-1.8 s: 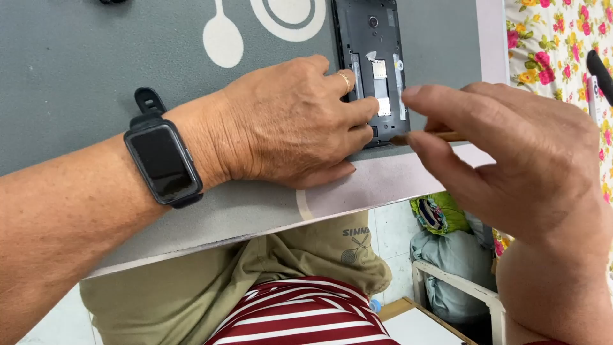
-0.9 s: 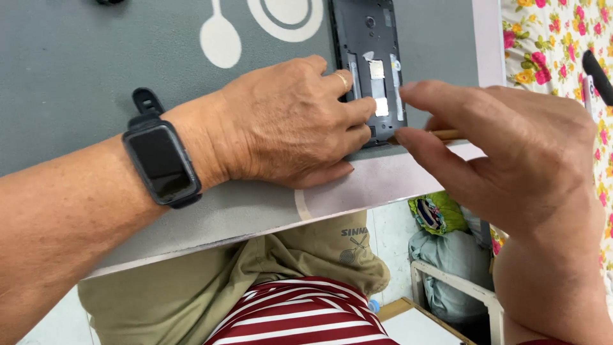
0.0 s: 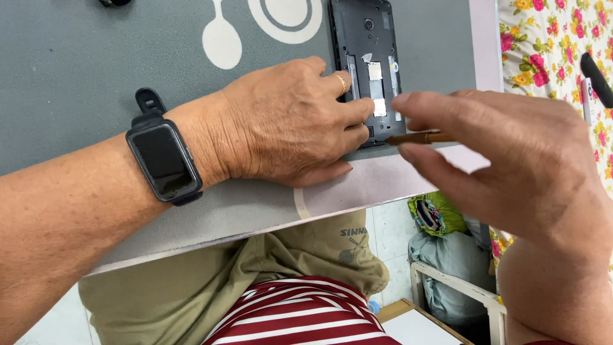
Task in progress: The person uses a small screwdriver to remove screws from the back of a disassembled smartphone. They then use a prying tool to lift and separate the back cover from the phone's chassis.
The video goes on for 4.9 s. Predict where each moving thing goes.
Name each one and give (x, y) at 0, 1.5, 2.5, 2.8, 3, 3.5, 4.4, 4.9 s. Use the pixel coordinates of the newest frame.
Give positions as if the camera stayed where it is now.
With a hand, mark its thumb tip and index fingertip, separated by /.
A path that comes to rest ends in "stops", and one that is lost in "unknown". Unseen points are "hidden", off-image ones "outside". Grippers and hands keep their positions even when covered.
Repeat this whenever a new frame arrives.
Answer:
small gold precision screwdriver: (429, 137) (436, 135) (415, 140) (425, 140) (439, 135) (434, 138) (447, 134) (434, 134)
right hand: (404, 137)/(400, 112) (414, 135)/(419, 95) (413, 137)/(399, 118) (417, 138)/(400, 117) (404, 127)/(416, 102) (395, 144)/(409, 103) (420, 113)/(417, 92) (416, 130)/(406, 88)

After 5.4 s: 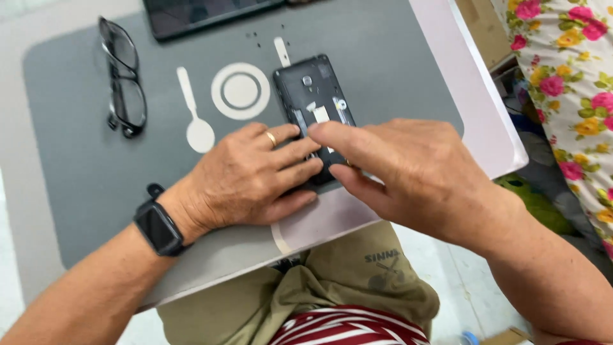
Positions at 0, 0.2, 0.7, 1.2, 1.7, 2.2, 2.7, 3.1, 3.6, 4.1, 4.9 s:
small gold precision screwdriver: (351, 164) (378, 122) outside outside outside outside (344, 10) (340, 16) (334, 0) outside outside
left hand: (318, 190)/(318, 162) (316, 195)/(318, 165) (315, 194)/(310, 167) (316, 174)/(302, 175) (331, 190)/(333, 186) (328, 195)/(330, 190) (328, 197)/(324, 186) (330, 206)/(332, 192) (331, 219)/(331, 194) (328, 205)/(322, 204) (319, 209)/(328, 197)
right hand: (338, 160)/(323, 142) (353, 143)/(347, 84) outside outside outside outside (334, 3)/outside outside/(337, 11) outside outside outside

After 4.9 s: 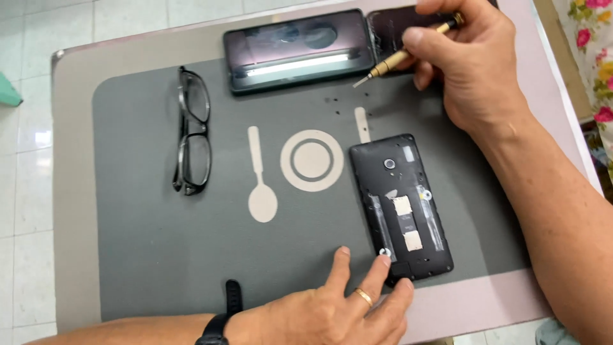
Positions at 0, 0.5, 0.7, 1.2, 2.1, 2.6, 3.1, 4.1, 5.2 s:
small gold precision screwdriver: (404, 54) (391, 65) (389, 65) (406, 53) (428, 135) (417, 142) (414, 144) (411, 143) (411, 151)
tiny black screw: (336, 99) (336, 99) (337, 99) (347, 87) (379, 194) (375, 196) stops
left hand: (389, 318)/(399, 299) (389, 317)/(395, 306) (392, 316)/(394, 305) (391, 319)/(401, 308) outside/(396, 305) outside/(399, 307) outside/(399, 309) outside/(397, 308) (397, 338)/(396, 309)
right hand: (405, 36)/(423, 15) (387, 50)/(402, 30) (385, 49)/(400, 31) (406, 37)/(423, 10) (418, 127)/(433, 102) (403, 140)/(414, 119) (402, 142)/(411, 122) (400, 141)/(406, 122) (400, 149)/(405, 125)

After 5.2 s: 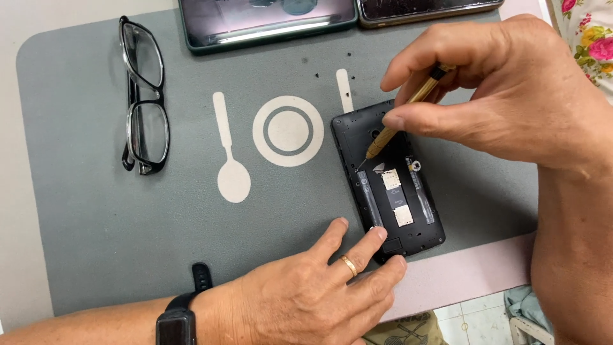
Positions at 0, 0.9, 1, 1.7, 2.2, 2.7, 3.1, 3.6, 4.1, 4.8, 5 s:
small gold precision screwdriver: (400, 119) (401, 120) (403, 115) (394, 113) (390, 111) (390, 112) (392, 113) (395, 113) (397, 69) (363, 78) (384, 56)
tiny black screw: (357, 170) (358, 171) (359, 171) (357, 170) (357, 170) (357, 170) (357, 170) (360, 165) (348, 116) (322, 116) (315, 116)
left hand: (385, 320)/(383, 290) (379, 338)/(384, 289) (377, 337)/(383, 289) (369, 342)/(384, 291) (370, 344)/(382, 289) (376, 342)/(381, 291) (357, 236)/(345, 210) (364, 236)/(335, 229) (337, 204)/(312, 195) (311, 117)/(308, 127) (300, 112)/(294, 129)
right hand: (388, 117)/(394, 89) (390, 115)/(394, 82) (394, 110)/(396, 72) (391, 109)/(385, 73) (380, 100)/(382, 79) (381, 99)/(382, 77) (380, 103)/(382, 80) (380, 102)/(382, 80) (393, 50)/(402, 20) (357, 61)/(363, 30) (384, 35)/outside

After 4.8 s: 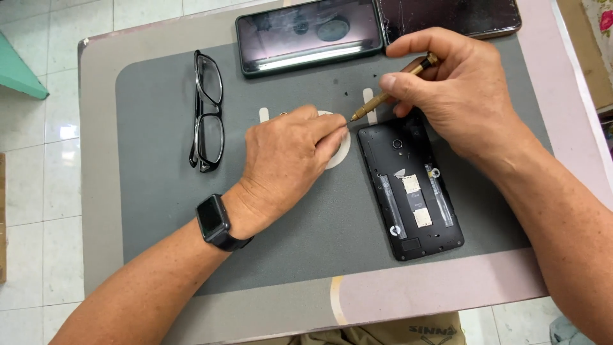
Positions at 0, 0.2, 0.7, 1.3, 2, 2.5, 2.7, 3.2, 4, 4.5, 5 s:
small gold precision screwdriver: (387, 94) (406, 75) (385, 91) (382, 95) (428, 110) (435, 128) (435, 130) stops
tiny black screw: (350, 127) (343, 127) (328, 127) (332, 127) (374, 159) (387, 172) stops
left hand: (340, 128)/(338, 136) (331, 123)/(325, 138) (301, 124)/(293, 141) (300, 124)/(295, 142) (305, 123)/(294, 141) stops
right hand: (382, 80)/(387, 54) (406, 58)/(414, 29) (385, 73)/(392, 49) (379, 80)/(387, 54) (421, 80)/(429, 70) (428, 102)/(436, 91) (426, 105)/(433, 92) (426, 106)/(432, 94) (425, 114)/(432, 96) (427, 111)/(436, 102) (424, 107)/(438, 109)

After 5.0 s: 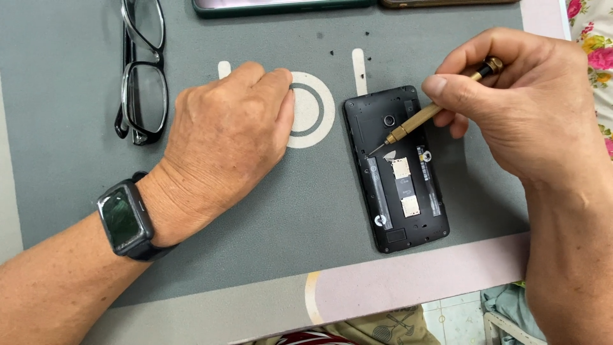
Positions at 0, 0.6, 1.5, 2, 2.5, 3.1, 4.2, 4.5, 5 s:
small gold precision screwdriver: (429, 111) (439, 138) (377, 159) (398, 143) (372, 157) hidden (369, 152) (401, 141) (416, 136)
left hand: (284, 90)/(267, 109) (283, 90)/(264, 112) (386, 303)/(396, 274) (385, 301)/(393, 271) (383, 301)/(397, 268) (396, 289)/(398, 262) (391, 294)/(393, 271) (392, 303)/(395, 271) (390, 303)/(394, 274)
right hand: (423, 78)/(439, 82) (415, 126)/(417, 115) (393, 133)/(377, 128) (378, 134)/(362, 106) (387, 132)/(354, 132) (371, 114)/(344, 112) (376, 122)/(350, 110) (376, 114)/(366, 112) (406, 124)/(372, 102)

